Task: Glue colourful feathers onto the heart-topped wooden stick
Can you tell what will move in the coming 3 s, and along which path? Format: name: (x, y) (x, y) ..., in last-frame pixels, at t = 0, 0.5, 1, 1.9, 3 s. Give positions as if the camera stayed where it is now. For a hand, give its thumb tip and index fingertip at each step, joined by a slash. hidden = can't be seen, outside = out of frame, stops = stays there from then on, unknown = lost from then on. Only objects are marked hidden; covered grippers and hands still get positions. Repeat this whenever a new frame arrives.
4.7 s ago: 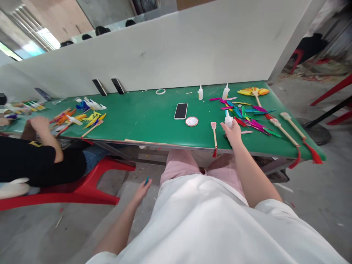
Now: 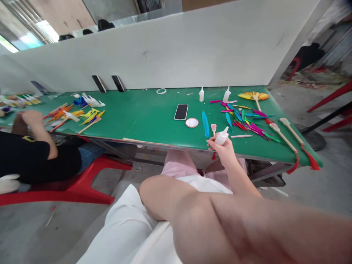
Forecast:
white glue bottle: (222, 137) (221, 137) (232, 132) (230, 125) (234, 122)
turquoise feather: (206, 125) (206, 126) (213, 115) (216, 147) (220, 159)
right hand: (208, 141)/(213, 138) (207, 141)/(213, 138) (213, 137)/(218, 136) (235, 123)/(228, 123) (246, 106)/(234, 119)

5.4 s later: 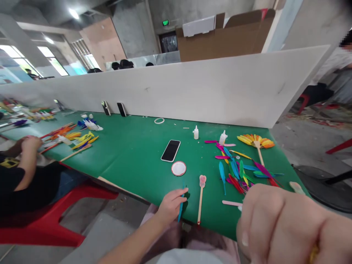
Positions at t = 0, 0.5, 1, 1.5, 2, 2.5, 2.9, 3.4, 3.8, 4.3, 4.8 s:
white glue bottle: hidden (220, 190) (217, 188) (220, 159) (221, 161) (219, 162) (217, 161) stops
turquoise feather: (181, 205) (184, 207) (184, 203) (193, 193) (194, 196) (195, 188) stops
left hand: (181, 198)/(186, 201) (191, 205)/(193, 205) (186, 194)/(193, 196) (196, 187)/(201, 187) (199, 189)/(203, 192) (196, 183)/(203, 184) stops

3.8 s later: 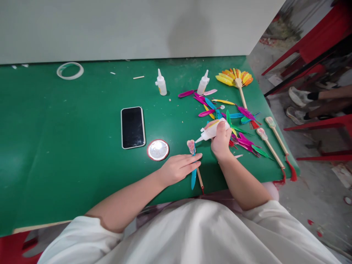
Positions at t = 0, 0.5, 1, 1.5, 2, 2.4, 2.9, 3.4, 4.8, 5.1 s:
white glue bottle: (212, 131) (212, 131) (212, 131) (211, 130) (209, 129) (208, 129) (210, 128) (216, 120) (210, 142) (209, 144)
turquoise feather: (194, 175) (194, 175) (194, 176) (194, 176) (193, 175) (193, 175) (192, 175) (193, 177) (170, 156) (165, 162)
left hand: (193, 166)/(201, 164) (193, 166)/(202, 165) (193, 167)/(202, 166) (193, 167)/(202, 166) (193, 168)/(201, 167) (193, 168)/(202, 166) (192, 167)/(201, 166) (191, 169)/(202, 167) (176, 156)/(177, 152) (168, 163)/(172, 157)
right hand: (222, 120)/(207, 130) (221, 121)/(207, 131) (222, 120)/(207, 131) (222, 117)/(207, 131) (218, 113)/(204, 128) (220, 112)/(205, 126) (223, 112)/(205, 126) (228, 109)/(213, 117) (205, 147)/(213, 134) (217, 160)/(218, 148)

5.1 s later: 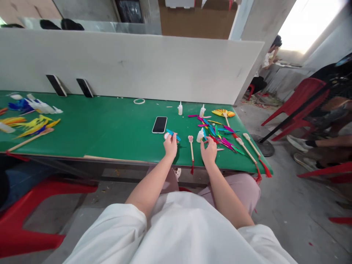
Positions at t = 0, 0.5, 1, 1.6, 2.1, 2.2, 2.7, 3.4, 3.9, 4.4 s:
turquoise feather: (173, 135) (172, 141) (172, 144) (172, 141) (174, 140) (174, 141) stops
left hand: (175, 134)/(178, 135) (174, 138)/(176, 141) (176, 142)/(177, 144) (176, 138)/(175, 141) (178, 138)/(173, 137) (178, 139)/(172, 138) (178, 140)/(168, 132) (175, 139)/(160, 131) (176, 141)/(163, 131) (176, 141)/(162, 131)
right hand: (203, 141)/(205, 137) (196, 149)/(196, 152) (190, 154)/(196, 157) (193, 160)/(197, 163) (194, 151)/(198, 155) (194, 147)/(196, 150) (190, 155)/(191, 154) (190, 151)/(189, 149) stops

